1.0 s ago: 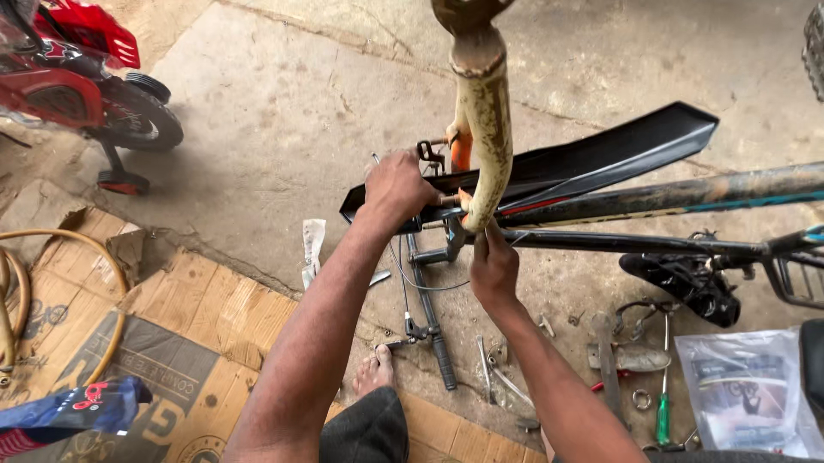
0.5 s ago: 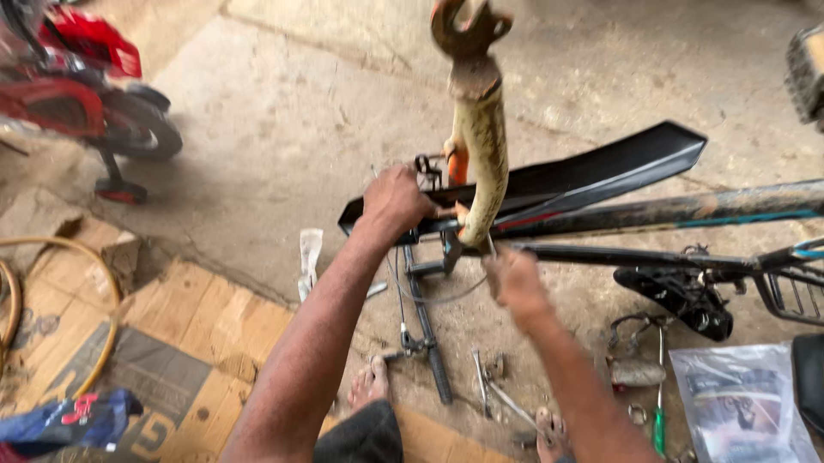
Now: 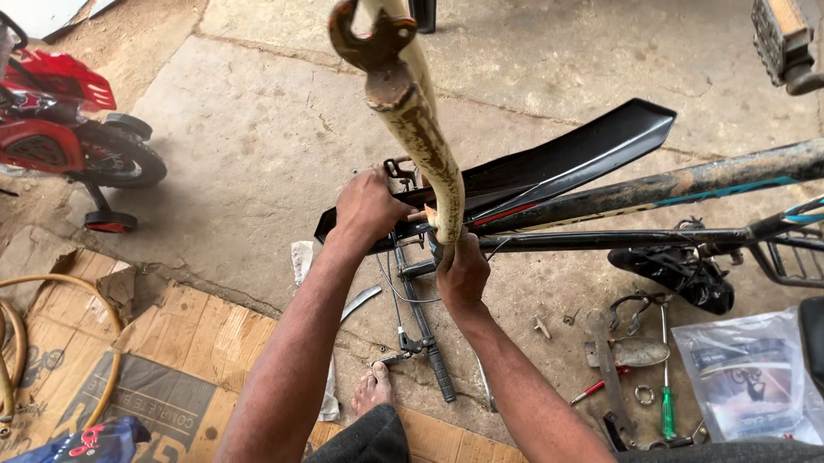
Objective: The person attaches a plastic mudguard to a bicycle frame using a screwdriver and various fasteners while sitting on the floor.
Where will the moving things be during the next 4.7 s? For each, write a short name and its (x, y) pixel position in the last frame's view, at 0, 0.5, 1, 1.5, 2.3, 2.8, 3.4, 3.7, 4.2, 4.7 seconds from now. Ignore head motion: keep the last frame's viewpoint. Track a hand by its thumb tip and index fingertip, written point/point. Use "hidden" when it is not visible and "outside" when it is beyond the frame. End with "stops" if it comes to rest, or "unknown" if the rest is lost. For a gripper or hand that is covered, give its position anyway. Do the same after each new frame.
left hand: (417, 211)/(389, 191) (413, 211)/(384, 192) (414, 210)/(388, 188) (402, 211)/(381, 174) (420, 168)/(397, 147) (427, 175)/(393, 148) (433, 183)/(389, 148) (430, 178)/(388, 150) (424, 181)/(385, 153) (419, 182)/(389, 151)
right hand: (450, 234)/(453, 222) (461, 244)/(454, 232) (458, 247)/(448, 246) (463, 268)/(460, 258) (446, 236)/(451, 215) (449, 250)/(444, 253) (449, 242)/(454, 221) (445, 236)/(447, 226) (450, 241)/(441, 252) (453, 242)/(446, 247)

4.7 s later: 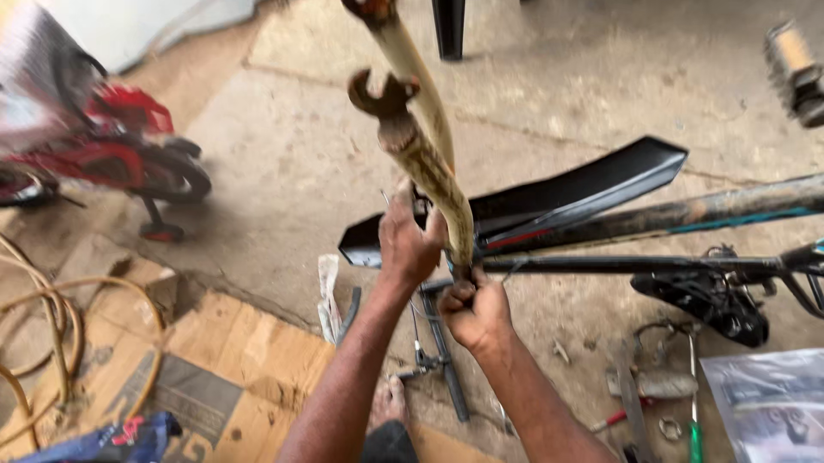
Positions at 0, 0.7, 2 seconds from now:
left hand: (440, 208)/(413, 177) (402, 180)/(406, 188) (426, 206)/(420, 208)
right hand: (475, 266)/(468, 270) (481, 287)/(470, 301) (472, 261)/(461, 269)

